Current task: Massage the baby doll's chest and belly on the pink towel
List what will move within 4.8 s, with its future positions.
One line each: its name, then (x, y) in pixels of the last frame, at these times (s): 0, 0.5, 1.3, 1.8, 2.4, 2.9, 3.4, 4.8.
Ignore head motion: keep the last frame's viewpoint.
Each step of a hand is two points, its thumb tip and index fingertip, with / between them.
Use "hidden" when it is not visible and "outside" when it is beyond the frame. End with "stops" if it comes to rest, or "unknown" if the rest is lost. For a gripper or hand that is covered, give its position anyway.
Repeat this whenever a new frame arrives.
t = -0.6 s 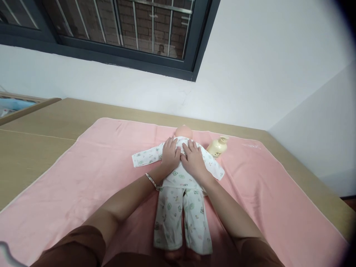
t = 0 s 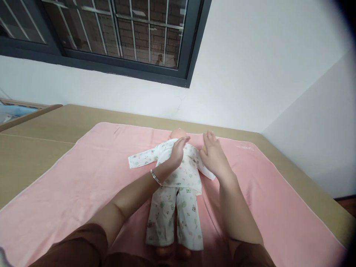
left hand: (184, 138)/(191, 137) (197, 132)/(205, 136) (179, 142)/(193, 144) unknown
right hand: (202, 149)/(203, 134) (215, 142)/(214, 134) (185, 151)/(186, 136) (172, 156)/(167, 141) (180, 151)/(175, 138) (173, 159)/(167, 156) (176, 158)/(169, 153) (181, 156)/(181, 147)

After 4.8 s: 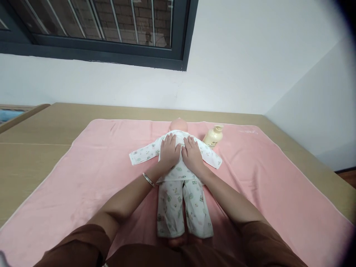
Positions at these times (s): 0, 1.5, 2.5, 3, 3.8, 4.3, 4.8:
left hand: (179, 144)/(176, 136) (171, 142)/(174, 135) (173, 143)/(172, 136) (173, 144)/(172, 136) (173, 145)/(172, 137) (171, 145)/(172, 137) (170, 142)/(171, 135)
right hand: (183, 148)/(183, 139) (175, 157)/(171, 146) (180, 142)/(178, 135) (177, 146)/(176, 139) (177, 144)/(179, 135) (174, 152)/(176, 141) (181, 141)/(184, 130)

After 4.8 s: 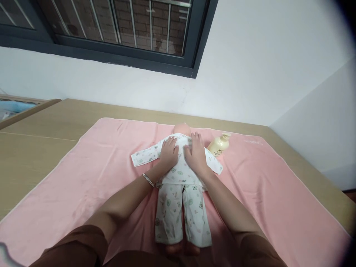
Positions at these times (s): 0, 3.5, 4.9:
baby doll in white patterned pajamas: (181, 178) (186, 171) (181, 177)
left hand: (176, 146)/(177, 138) (179, 145)/(178, 141) (198, 155)/(201, 147)
right hand: (187, 145)/(191, 135) (225, 226)/(229, 224) (180, 165)/(174, 149)

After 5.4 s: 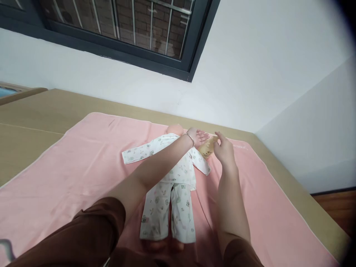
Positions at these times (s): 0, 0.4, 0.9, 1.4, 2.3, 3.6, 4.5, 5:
left hand: (202, 133)/(206, 132) (201, 132)/(205, 132) (171, 135)/(182, 136) unknown
right hand: (218, 141)/(216, 132) (213, 143)/(211, 133) (164, 160)/(166, 143) (169, 155)/(168, 136) (172, 157)/(172, 145) (181, 149)/(182, 143) (177, 151)/(178, 144) (177, 152)/(180, 145)

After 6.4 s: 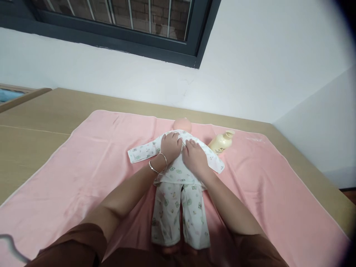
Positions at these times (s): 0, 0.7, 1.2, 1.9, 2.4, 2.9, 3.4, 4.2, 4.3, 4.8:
left hand: (180, 138)/(180, 135) (181, 139)/(179, 140) (181, 142)/(180, 138) (183, 135)/(186, 137) (182, 139)/(188, 141) (191, 155)/(187, 163) (179, 139)/(179, 138) (176, 142)/(181, 142) (174, 142)/(180, 144) (181, 142)/(179, 139)

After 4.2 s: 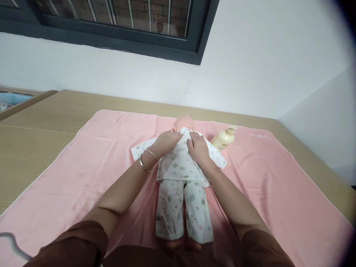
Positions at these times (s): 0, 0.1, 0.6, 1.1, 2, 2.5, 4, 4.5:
left hand: (178, 139)/(183, 139) (175, 138)/(181, 140) (183, 139)/(181, 136) (181, 138)/(182, 133) (179, 136)/(181, 130) (203, 120)/(216, 122) unknown
right hand: (189, 139)/(189, 132) (189, 139)/(189, 132) (187, 142)/(187, 138) (187, 142)/(186, 133) (193, 148)/(193, 136) (227, 131)/(223, 127) (181, 149)/(180, 128) unknown

